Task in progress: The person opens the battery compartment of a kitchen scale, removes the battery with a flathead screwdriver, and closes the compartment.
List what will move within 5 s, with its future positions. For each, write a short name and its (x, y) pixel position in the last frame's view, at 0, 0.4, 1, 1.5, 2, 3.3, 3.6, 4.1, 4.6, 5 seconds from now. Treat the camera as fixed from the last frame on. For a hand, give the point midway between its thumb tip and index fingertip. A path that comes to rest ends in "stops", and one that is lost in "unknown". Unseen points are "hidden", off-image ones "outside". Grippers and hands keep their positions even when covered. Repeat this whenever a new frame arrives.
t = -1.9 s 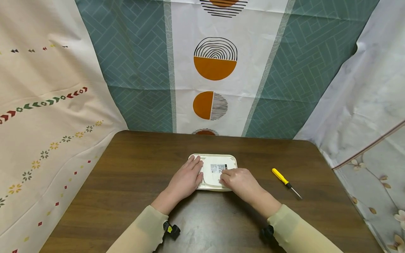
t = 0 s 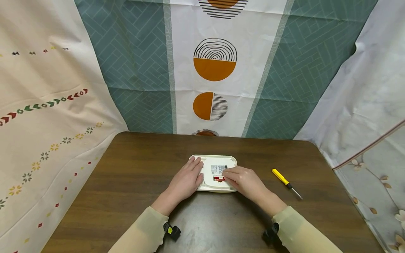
white battery cover: (220, 176) (220, 176) (233, 170) (245, 163) (253, 160) (256, 162) stops
right hand: (222, 179) (222, 179) (235, 172) (250, 164) (258, 162) (261, 165) (260, 166) (260, 166) (260, 166) (263, 164)

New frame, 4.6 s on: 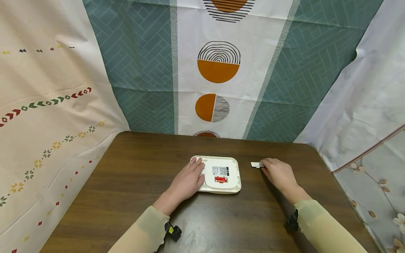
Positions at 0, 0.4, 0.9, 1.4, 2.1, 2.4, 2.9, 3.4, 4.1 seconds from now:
right hand: (261, 167) (264, 166) (268, 169) (273, 172) (277, 178) (277, 179) (278, 180) (278, 174) (279, 163)

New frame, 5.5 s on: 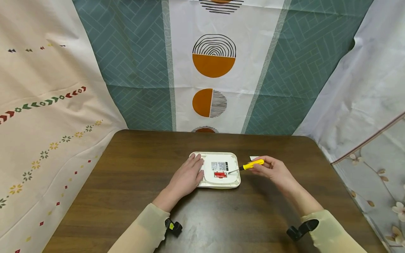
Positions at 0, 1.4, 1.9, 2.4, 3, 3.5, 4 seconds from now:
right hand: (251, 165) (243, 170) stops

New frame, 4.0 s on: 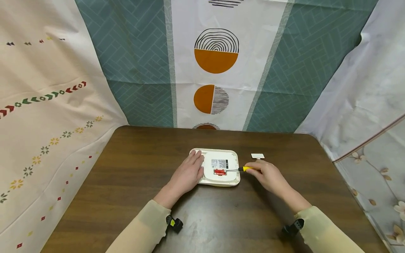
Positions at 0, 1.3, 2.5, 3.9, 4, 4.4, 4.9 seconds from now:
yellow-handled screwdriver: (245, 169) (246, 167) (246, 155) (220, 151) (219, 151) (217, 152) (213, 152)
right hand: (244, 170) (245, 170) (244, 153) (216, 149) (215, 149) (213, 150) (208, 150)

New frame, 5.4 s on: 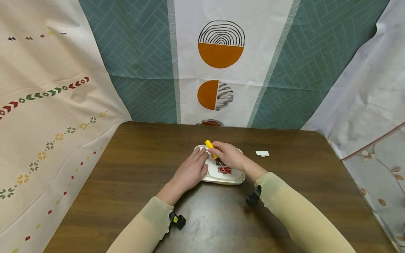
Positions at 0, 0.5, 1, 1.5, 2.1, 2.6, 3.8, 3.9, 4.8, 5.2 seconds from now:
yellow-handled screwdriver: (214, 153) (219, 150) (216, 152) (217, 152) (213, 154) (211, 154) (223, 148) (224, 148) (241, 145) (253, 142)
right hand: (209, 151) (214, 147) (211, 150) (211, 150) (208, 153) (205, 152) (217, 146) (219, 146) (237, 142) (251, 141)

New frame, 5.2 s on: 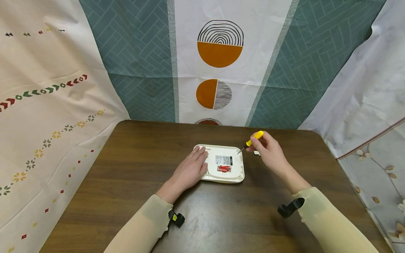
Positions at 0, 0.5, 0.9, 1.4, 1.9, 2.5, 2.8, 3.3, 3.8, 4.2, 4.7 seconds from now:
yellow-handled screwdriver: (251, 141) (263, 143) (269, 149) (281, 154) (281, 158) (280, 160) (280, 159) (279, 160) (279, 160) (279, 160) hidden
right hand: (249, 140) (261, 144) (271, 151) (281, 157) (283, 162) (281, 164) (280, 165) (279, 165) (276, 159) (270, 156) (259, 156)

